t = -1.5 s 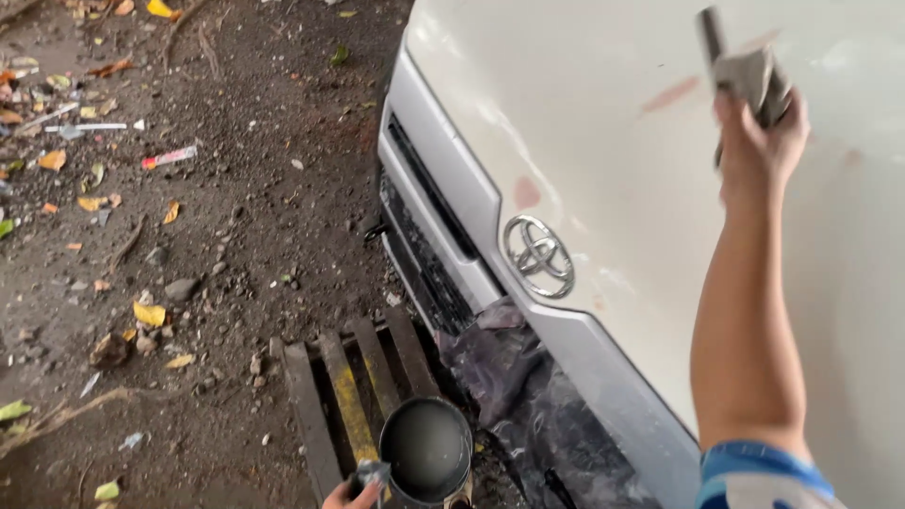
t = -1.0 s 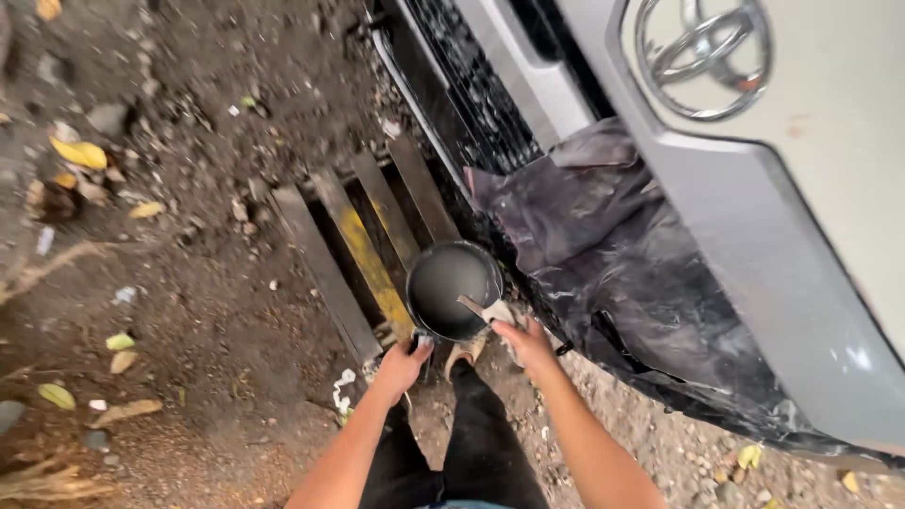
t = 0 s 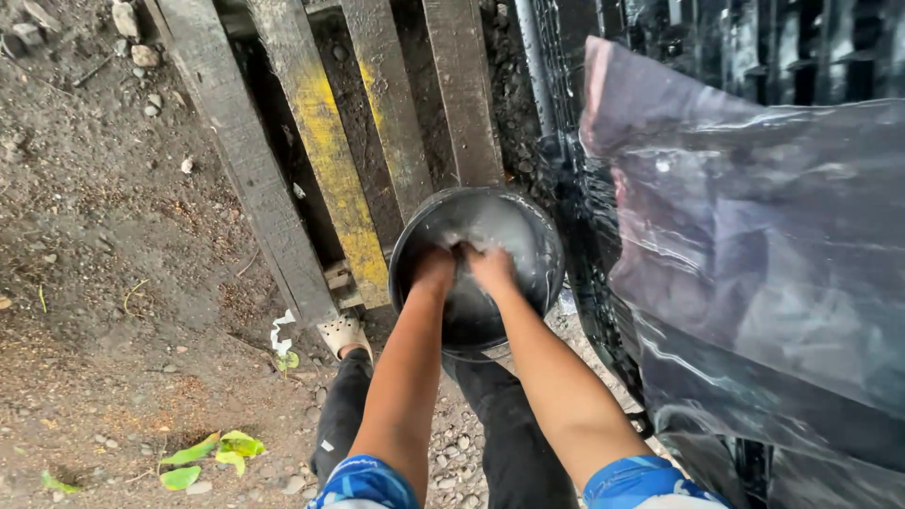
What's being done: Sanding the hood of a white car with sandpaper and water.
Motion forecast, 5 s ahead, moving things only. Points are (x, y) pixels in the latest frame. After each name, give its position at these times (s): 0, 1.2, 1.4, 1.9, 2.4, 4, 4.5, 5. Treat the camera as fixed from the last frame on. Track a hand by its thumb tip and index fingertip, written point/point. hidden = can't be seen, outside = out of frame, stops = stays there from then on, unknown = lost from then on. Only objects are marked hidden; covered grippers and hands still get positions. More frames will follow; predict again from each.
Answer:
folded gray sandpaper: hidden (407, 290) (398, 310) (429, 286) (420, 267) outside outside outside
left hand: (442, 245)/(438, 232) (415, 283)/(399, 279) (411, 291)/(392, 290) (440, 274)/(423, 275) (432, 255)/(416, 241) outside outside outside
right hand: (466, 245)/(484, 237) outside outside outside outside unknown

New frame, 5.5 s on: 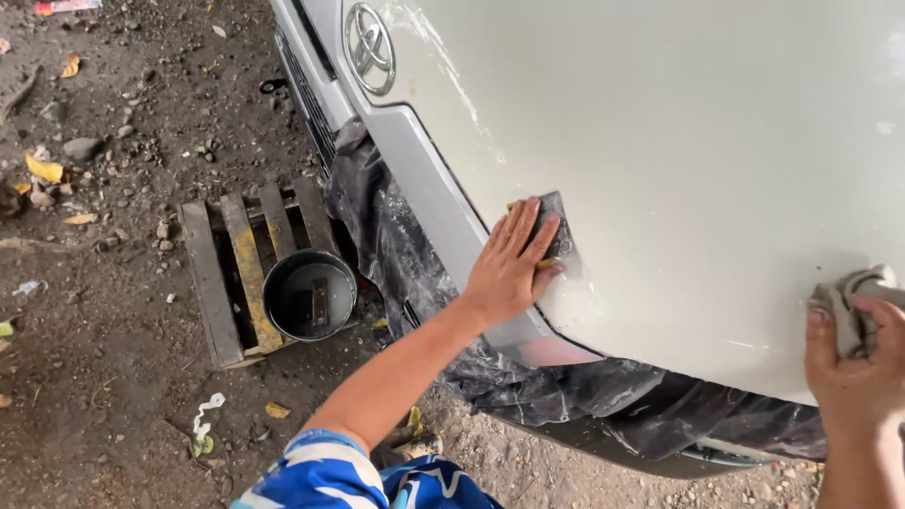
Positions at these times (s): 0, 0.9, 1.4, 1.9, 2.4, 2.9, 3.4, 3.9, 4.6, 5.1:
gray-beige wet rag: (854, 304) (750, 203) (743, 198) (741, 197) (733, 197) (728, 197) (600, 218) (787, 311) (851, 327) (856, 344)
folded gray sandpaper: (546, 230) (445, 81) (462, 61) (586, 143) (582, 153) (629, 256) (564, 269) (592, 299) (546, 215) (664, 243)
left hand: (565, 272)/(553, 213) (489, 106)/(452, 76) (489, 96)/(448, 66) (583, 185)/(575, 131) (572, 184)/(582, 134) (598, 279)/(630, 242) (563, 308)/(569, 258) (606, 324)/(572, 278) (582, 249)/(539, 214) (653, 287)/(663, 239)
right hand: (816, 319)/(848, 311) (733, 210)/(754, 203) (731, 204)/(753, 206) (730, 196)/(751, 198) (726, 203)/(746, 197) (704, 199)/(743, 186) (601, 220)/(611, 207) (768, 315)/(802, 310) (850, 335)/(872, 341) (848, 329)/(882, 322)

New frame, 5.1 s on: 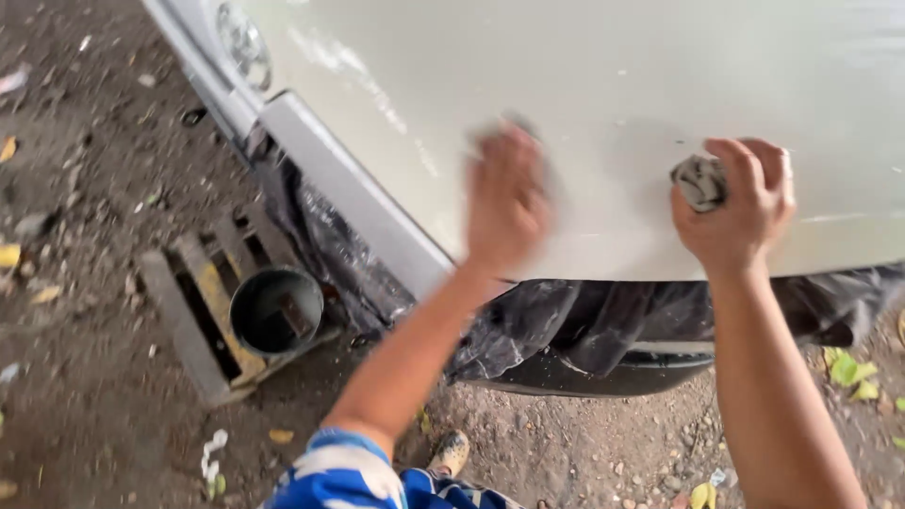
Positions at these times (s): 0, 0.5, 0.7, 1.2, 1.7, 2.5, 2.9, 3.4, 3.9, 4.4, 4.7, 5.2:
gray-beige wet rag: (700, 182) (707, 101) (589, 78) outside outside outside outside (509, 51) outside (801, 220) (572, 228) (256, 320)
folded gray sandpaper: (518, 144) (541, 133) (560, 133) (422, 25) (431, 56) (412, 24) (417, 33) (430, 28) (416, 23) (413, 23) (386, 140) (234, 354)
left hand: (525, 190)/(514, 140) (546, 183)/(552, 131) (586, 174)/(605, 129) (438, 67)/(423, 20) (437, 85)/(434, 36) (424, 69)/(412, 29) (440, 67)/(426, 23) (441, 68)/(436, 25) (426, 60)/(416, 23) (427, 57)/(416, 15) (379, 155)/(394, 131) (237, 364)/(245, 359)
right hand: (693, 172)/(709, 152) (697, 101)/(711, 93) (602, 71)/(618, 58) outside outside outside (870, 59)/(875, 70) (466, 137)/(467, 95) (890, 129)/outside (760, 186)/(819, 202) (506, 218)/(554, 205) (283, 300)/(277, 297)

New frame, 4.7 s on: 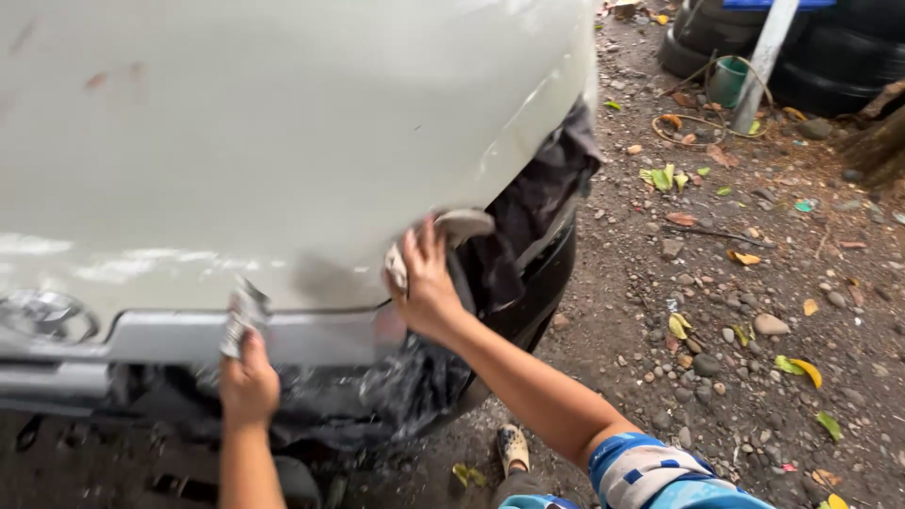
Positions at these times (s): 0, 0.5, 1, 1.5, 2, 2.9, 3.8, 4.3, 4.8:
gray-beige wet rag: (441, 236) outside outside outside outside (432, 97) outside outside outside
folded gray sandpaper: (245, 317) outside outside outside outside hidden hidden outside (6, 289)
left hand: (251, 333)/(244, 304) outside outside outside outside unknown
right hand: (393, 276)/(414, 234) outside outside outside outside (413, 158)/(466, 121) outside (213, 11)/outside (17, 30)/outside

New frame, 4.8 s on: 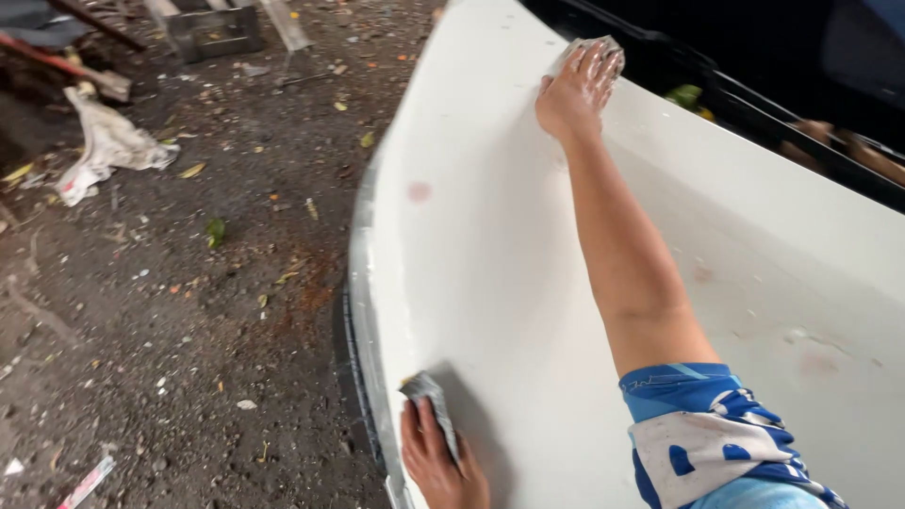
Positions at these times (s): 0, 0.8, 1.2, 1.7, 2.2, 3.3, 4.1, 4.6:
gray-beige wet rag: (591, 58) (428, 45) (361, 228) (487, 123) (544, 85) (529, 366) (609, 196) (377, 444)
folded gray sandpaper: (428, 406) (431, 395) (408, 365) (403, 372) (414, 370) (373, 424) (386, 454) (316, 469)
left hand: (449, 431)/(417, 401) (461, 426)/(424, 393) (436, 391)/(402, 363) (434, 395)/(398, 367) (441, 397)/(405, 365) (387, 442)/(364, 418) (403, 471)/(382, 440) (349, 476)/(326, 458)
right hand: (547, 80)/(585, 48) (434, 75)/(424, 55) (367, 237)/(367, 235) (482, 112)/(487, 102) (537, 93)/(552, 60) (553, 373)/(558, 361) (592, 242)/(600, 207) (402, 445)/(395, 445)

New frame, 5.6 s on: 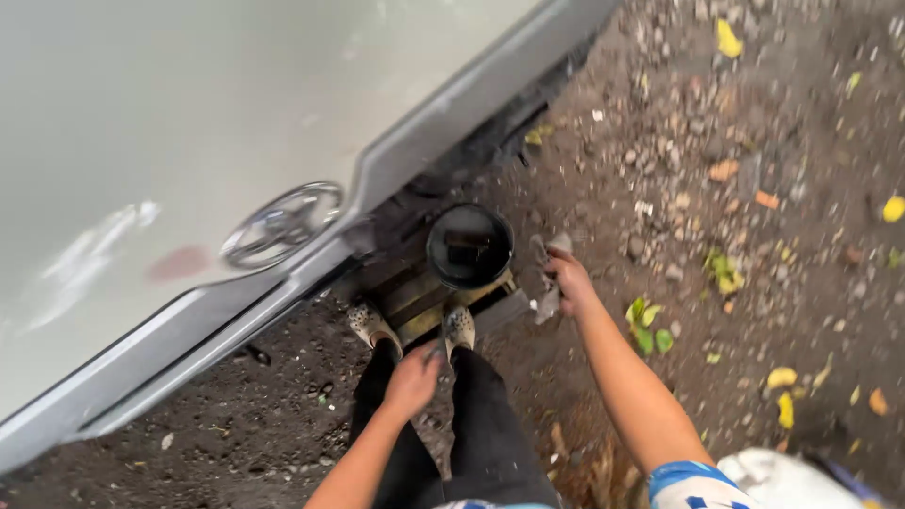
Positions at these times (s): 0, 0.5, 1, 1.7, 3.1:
gray-beige wet rag: (553, 276) (491, 249) (459, 243) (537, 282) outside
folded gray sandpaper: (436, 353) (454, 303) (424, 296) (515, 251) hidden
left hand: (434, 352)/(433, 341) (458, 306)/(452, 301) (428, 298)/(426, 306) (518, 259)/(538, 260) unknown
right hand: (546, 263)/(541, 247) (504, 242)/(510, 238) (477, 243)/(483, 245) (559, 293)/(564, 266) outside

